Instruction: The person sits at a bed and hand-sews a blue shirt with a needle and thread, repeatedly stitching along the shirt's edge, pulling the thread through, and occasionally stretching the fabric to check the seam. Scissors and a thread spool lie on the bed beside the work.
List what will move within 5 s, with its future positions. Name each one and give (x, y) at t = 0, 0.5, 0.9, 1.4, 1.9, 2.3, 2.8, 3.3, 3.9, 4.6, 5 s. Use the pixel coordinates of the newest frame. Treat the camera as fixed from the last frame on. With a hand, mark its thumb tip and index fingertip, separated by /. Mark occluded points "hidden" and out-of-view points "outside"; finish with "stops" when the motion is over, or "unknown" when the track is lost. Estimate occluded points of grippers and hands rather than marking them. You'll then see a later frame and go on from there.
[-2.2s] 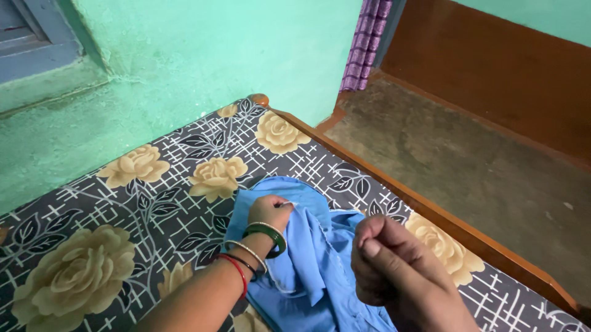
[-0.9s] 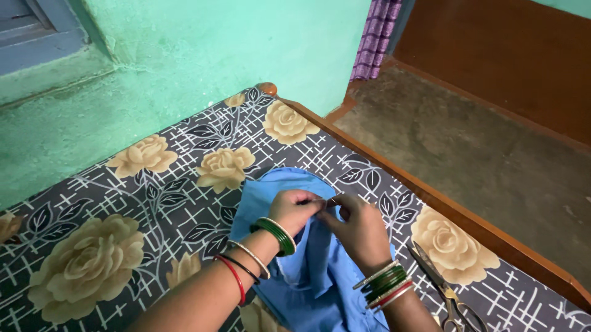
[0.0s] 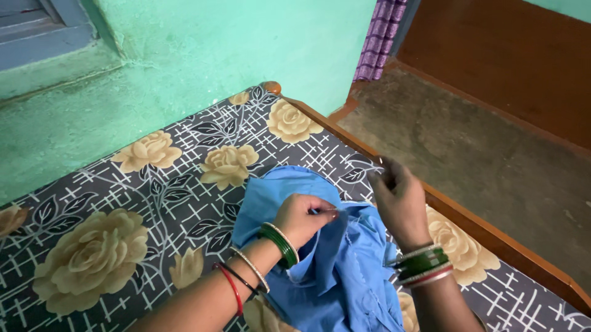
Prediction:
sewing needle with thread: (377, 166) (344, 218) (344, 222) (346, 221) (353, 220) (347, 226) (353, 210) (383, 220) (400, 228) (342, 207) (339, 204)
left hand: (336, 216)/(334, 213) (336, 221)/(337, 218) (338, 224)/(338, 219) (339, 228)/(335, 219) (340, 226)/(340, 221) (341, 225)/(340, 221) (348, 232)/(349, 230) (333, 209)/(332, 207) (310, 194)/(306, 191) (341, 214)/(339, 211) (343, 217)/(340, 211)
right hand: (374, 173)/(380, 165) (351, 233)/(352, 223) (347, 237)/(350, 228) (350, 233)/(353, 226) (363, 222)/(363, 219) (360, 229)/(356, 229) (357, 208)/(354, 213) (383, 224)/(386, 221) (401, 233)/(401, 223) (350, 210)/(357, 197) (344, 201)/(345, 196)

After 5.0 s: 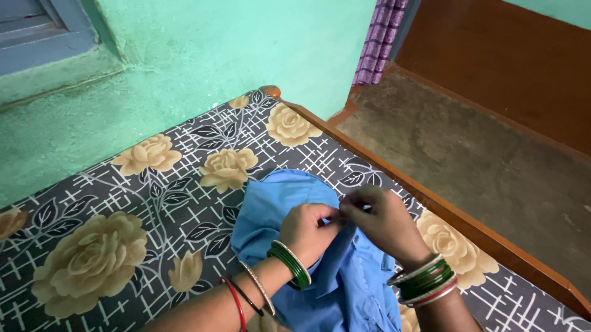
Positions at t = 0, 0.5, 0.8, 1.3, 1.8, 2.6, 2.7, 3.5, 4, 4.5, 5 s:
blue shirt: (325, 260) (326, 260) (318, 251) (325, 259) (325, 261) (323, 262) (323, 257) (331, 254) (332, 249) (328, 244) (316, 254)
sewing needle with thread: (341, 209) (349, 107) (376, 71) (346, 160) (343, 223) (349, 164) (351, 166) (392, 192) (403, 178) (382, 192) (377, 238)
left hand: (344, 222)/(342, 216) (341, 227)/(339, 219) (343, 252)/(346, 250) (333, 236)/(336, 230) (334, 234)/(336, 228) (342, 231)/(341, 226) (337, 227)/(338, 222) (322, 219)/(314, 202) (326, 191)/(325, 186) (306, 169)/(306, 169) (301, 224)/(305, 216)
right hand: (346, 206)/(346, 201) (353, 114)/(351, 113) (376, 73)/(377, 70) (347, 172)/(342, 158) (350, 223)/(346, 218) (352, 165)/(355, 159) (357, 173)/(357, 163) (397, 197)/(393, 196) (407, 179)/(405, 182) (385, 191)/(382, 189) (379, 243)/(376, 239)

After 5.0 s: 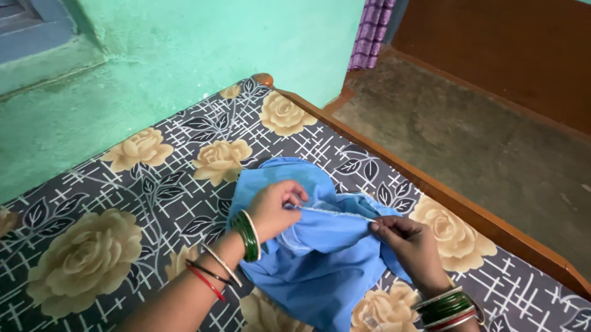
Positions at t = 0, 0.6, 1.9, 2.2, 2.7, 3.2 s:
sewing needle with thread: (373, 223) (369, 227) (369, 221) (361, 222) (359, 230) (348, 230)
left hand: (296, 213)/(300, 205) (339, 224)/(336, 215) (326, 209)/(336, 202) (345, 229)/(341, 224) (336, 222)/(336, 220) (337, 225)/(340, 220)
right hand: (375, 228)/(372, 224) (372, 232)/(370, 229) (372, 227)/(369, 224) (366, 228)/(361, 223) (376, 232)/(368, 223) (352, 239)/(355, 235)

